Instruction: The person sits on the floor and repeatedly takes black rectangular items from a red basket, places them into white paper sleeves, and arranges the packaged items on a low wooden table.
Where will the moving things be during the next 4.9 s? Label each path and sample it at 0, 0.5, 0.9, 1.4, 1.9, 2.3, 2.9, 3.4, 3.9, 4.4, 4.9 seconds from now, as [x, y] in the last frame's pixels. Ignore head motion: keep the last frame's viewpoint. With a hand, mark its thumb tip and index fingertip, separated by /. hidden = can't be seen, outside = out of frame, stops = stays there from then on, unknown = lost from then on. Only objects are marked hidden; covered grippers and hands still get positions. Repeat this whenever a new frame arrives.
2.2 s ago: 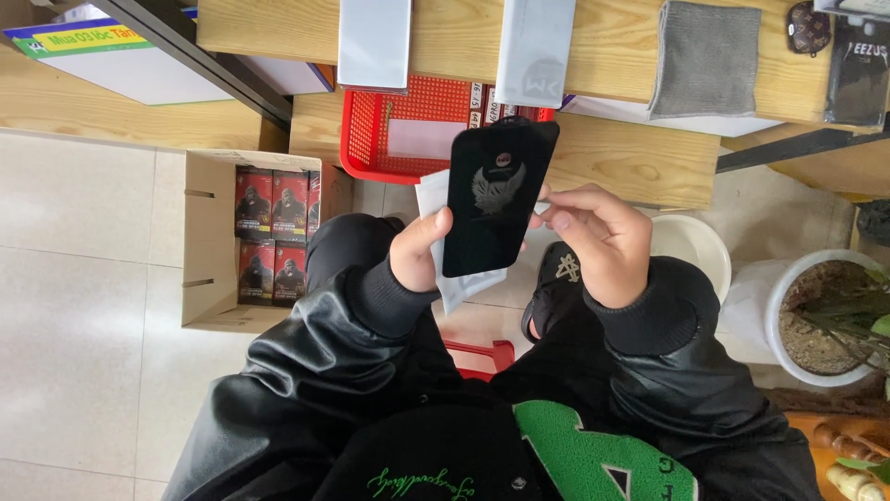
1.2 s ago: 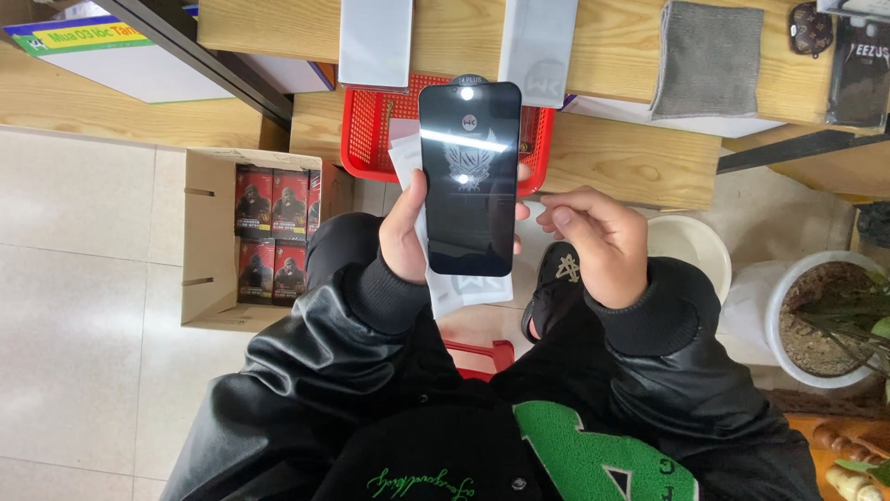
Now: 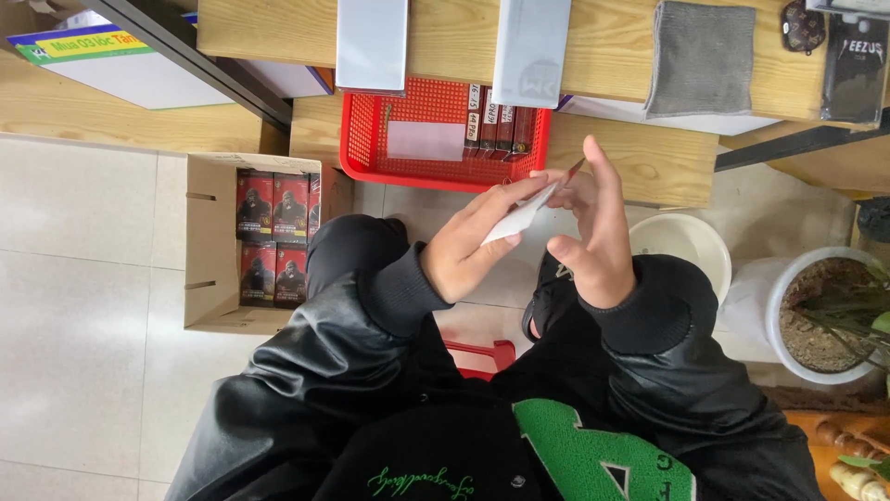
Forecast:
black glass screen protector: [567, 178] [594, 218] [583, 234] [573, 235] [637, 193] [635, 223] [622, 219] [618, 189] [613, 182] [585, 194] [554, 188]
white paper sleeve: [519, 217] [518, 209] [514, 211] [508, 223] [493, 250] [512, 220] [508, 216] [499, 220] [496, 222] [498, 239] [509, 239]
left hand: [525, 221]/[555, 167] [511, 211]/[524, 206] [509, 210]/[508, 213] [508, 222]/[510, 221] [513, 210]/[507, 211] [509, 208]/[517, 196] [512, 213]/[515, 211] [513, 215]/[518, 214] [509, 214]/[515, 210] [518, 229]/[529, 211] [515, 218]/[519, 213]
right hand: [551, 241]/[591, 143] [629, 221]/[645, 135] [631, 243]/[624, 148] [614, 238]/[606, 146] [718, 187]/[701, 123] [715, 216]/[686, 133] [685, 223]/[687, 142] [696, 174]/[677, 132] [675, 162]/[670, 136] [610, 181]/[658, 141] [535, 213]/[588, 143]

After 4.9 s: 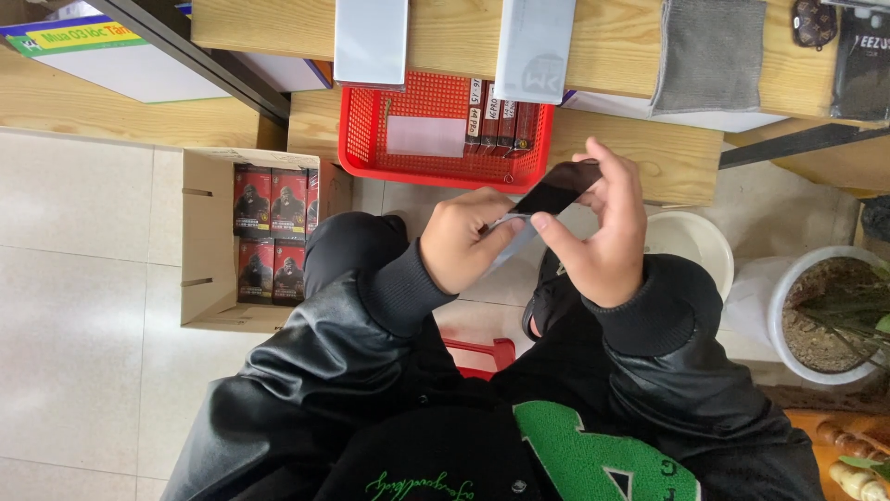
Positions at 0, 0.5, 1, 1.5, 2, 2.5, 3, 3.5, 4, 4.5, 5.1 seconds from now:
black glass screen protector: [559, 188] [513, 194] hidden hidden hidden hidden hidden hidden hidden hidden hidden
white paper sleeve: [512, 239] [495, 252] [501, 261] [512, 246] [479, 225] [538, 244] [535, 246] [511, 227] [471, 212] [481, 127] [371, 6]
left hand: [518, 219]/[522, 213] [504, 200]/[512, 196] [511, 202]/[524, 195] [528, 221]/[523, 212] [426, 137]/[453, 149] [526, 222]/[501, 229] [523, 214]/[504, 226] [494, 180]/[490, 205] [418, 119]/[436, 138] [455, 140]/[431, 94] [344, 31]/[357, 2]
right hand: [539, 214]/[595, 142] [515, 239]/[524, 176] [520, 240]/[525, 208] [537, 224]/[545, 190] [470, 286]/[479, 310] [557, 201]/[555, 235] [521, 215]/[532, 233] [514, 205]/[519, 247] [480, 256]/[488, 292] [495, 194]/[490, 228] [509, 141]/[516, 174]

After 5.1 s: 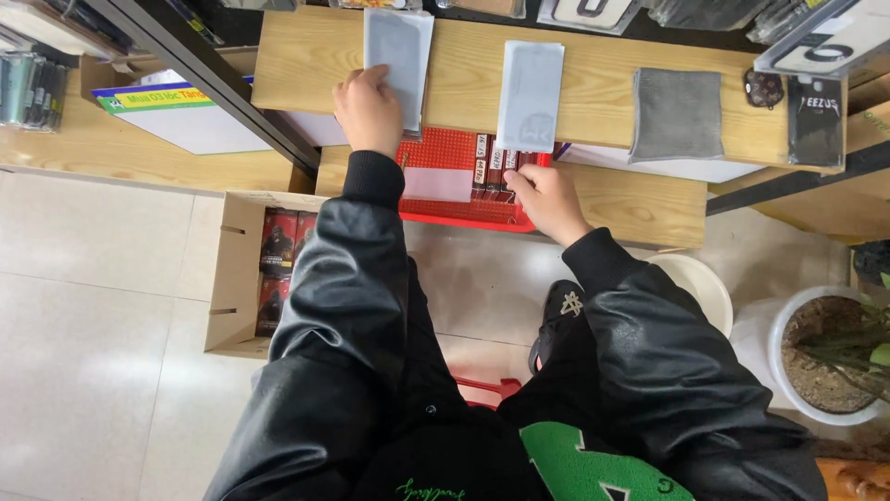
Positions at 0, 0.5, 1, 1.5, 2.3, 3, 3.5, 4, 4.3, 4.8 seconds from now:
white paper sleeve: [530, 96] [530, 96] [530, 96] [530, 96] [530, 85] [543, 102] [499, 144] [515, 181] [515, 183] [521, 171]
left hand: [374, 89]/[385, 68] [372, 104]/[375, 82] [374, 83]/[373, 57] [426, 83]/[383, 57] [428, 93]/[393, 62] [479, 106]/[453, 67] [463, 100]/[538, 108] [472, 129]/[555, 142] [471, 135]/[555, 156] [480, 137]/[554, 156]
right hand: [509, 173]/[516, 202] [489, 203]/[514, 222] [488, 208]/[495, 224] [487, 211]/[493, 223] [536, 117]/[557, 129] [560, 133]/[573, 148] [511, 197]/[500, 193] [501, 243]/[501, 262] [498, 240]/[498, 254] [505, 218]/[497, 212]

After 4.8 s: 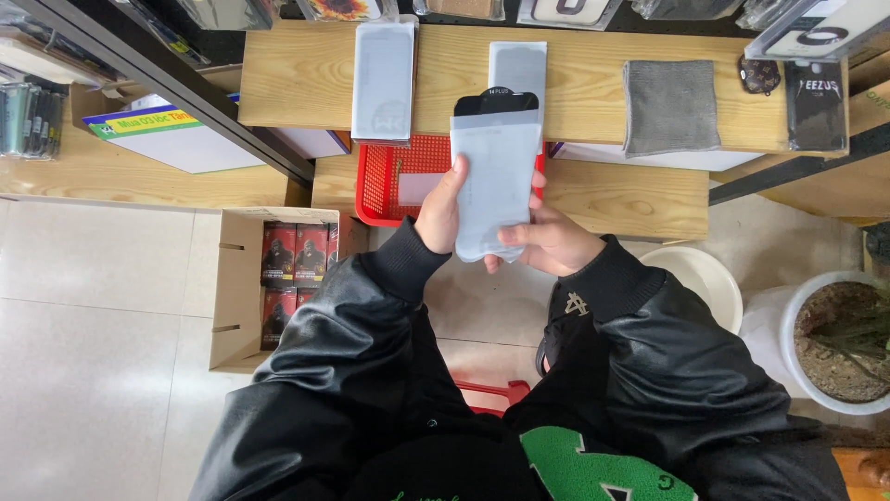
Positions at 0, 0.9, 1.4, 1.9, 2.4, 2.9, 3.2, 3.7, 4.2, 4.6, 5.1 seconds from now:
white paper sleeve: [495, 188] [521, 257] [528, 278] [535, 301] [508, 326] [492, 311] [480, 300] [472, 305] [453, 289] [427, 283] [454, 303]
black glass screen protector: [496, 104] [558, 184] [571, 196] [622, 178] [547, 236] [510, 236] [488, 219] [492, 226] [460, 202] [441, 191] [485, 227]
left hand: [458, 152]/[536, 166] [526, 228]/[559, 217] [530, 237]/[576, 245] [537, 266]/[586, 285] [513, 219]/[577, 247] [474, 185]/[542, 203] [455, 171]/[521, 183] [463, 184]/[524, 179] [418, 164]/[475, 157] [396, 152]/[466, 147] [459, 183]/[516, 195]
right hand: [490, 231]/[482, 225] [573, 170]/[570, 173] [605, 163]/[560, 140] [710, 95]/[662, 98] [600, 130]/[549, 151] [566, 149]/[545, 140] [554, 172]/[552, 168] [523, 221]/[506, 155] [482, 284]/[451, 224] [470, 331]/[426, 280] [520, 220]/[507, 153]

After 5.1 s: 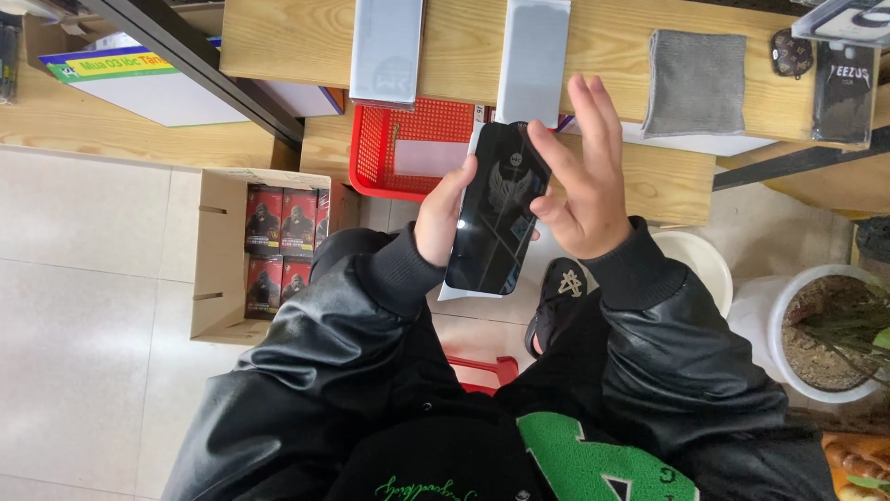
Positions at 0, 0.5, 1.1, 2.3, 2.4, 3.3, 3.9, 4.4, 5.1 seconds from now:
white paper sleeve: [463, 291] [457, 280] [453, 281] [453, 285] [452, 289] [443, 300] [460, 287] [462, 285] [467, 248]
black glass screen protector: [498, 209] [474, 186] [473, 181] [479, 185] [485, 194] [502, 224] [499, 203] [493, 199] [442, 160]
left hand: [473, 157]/[534, 175] [430, 134]/[497, 132] [426, 135]/[505, 144] [430, 139]/[512, 150] [438, 144]/[518, 142] [482, 174]/[536, 163] [465, 156]/[534, 159] [453, 144]/[532, 147] [389, 115]/[471, 98]
right hand: [542, 205]/[532, 127] [478, 296]/[443, 229] [474, 316]/[432, 259] [472, 312]/[429, 253] [479, 297]/[438, 239] [541, 217]/[533, 131] [554, 203]/[551, 109] [549, 217]/[542, 119] [517, 264]/[491, 179]

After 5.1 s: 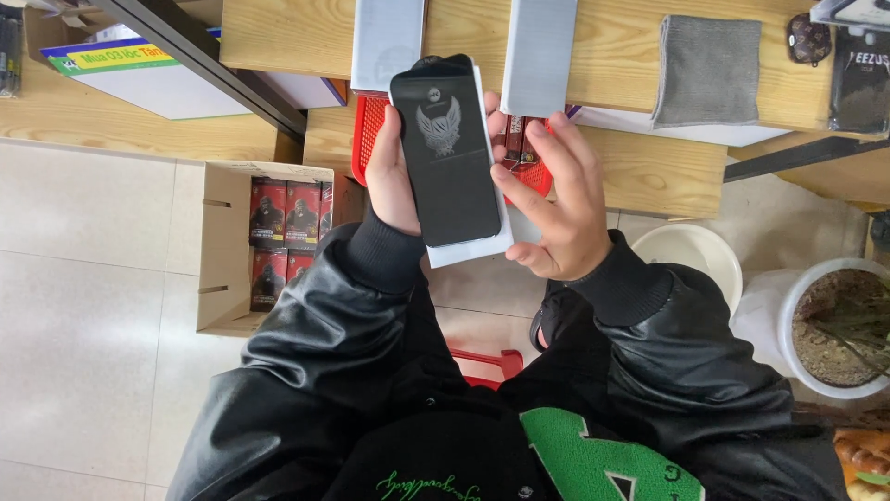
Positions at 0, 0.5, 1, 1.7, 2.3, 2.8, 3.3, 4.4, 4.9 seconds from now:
white paper sleeve: [470, 244] [454, 224] [438, 221] [450, 232] [462, 237] [451, 223] [460, 209] [497, 162] [493, 151]
black glass screen protector: [445, 153] [412, 134] [446, 152] [418, 145] [437, 152] [462, 168] [485, 191] [513, 190] [530, 196]
left hand: [390, 107]/[475, 89] [351, 97]/[437, 73] [394, 109]/[405, 58] [351, 106]/[386, 63] [376, 105]/[406, 71] [421, 115]/[441, 83] [483, 152]/[481, 95] [547, 222]/[520, 109] [517, 173]/[497, 89]
right hand: [521, 260]/[495, 172] [508, 295]/[474, 216] [493, 308]/[452, 245] [518, 276]/[483, 208] [513, 295]/[474, 227] [508, 317]/[465, 252] [514, 293]/[469, 228] [537, 187]/[553, 105] [558, 183]/[547, 108]

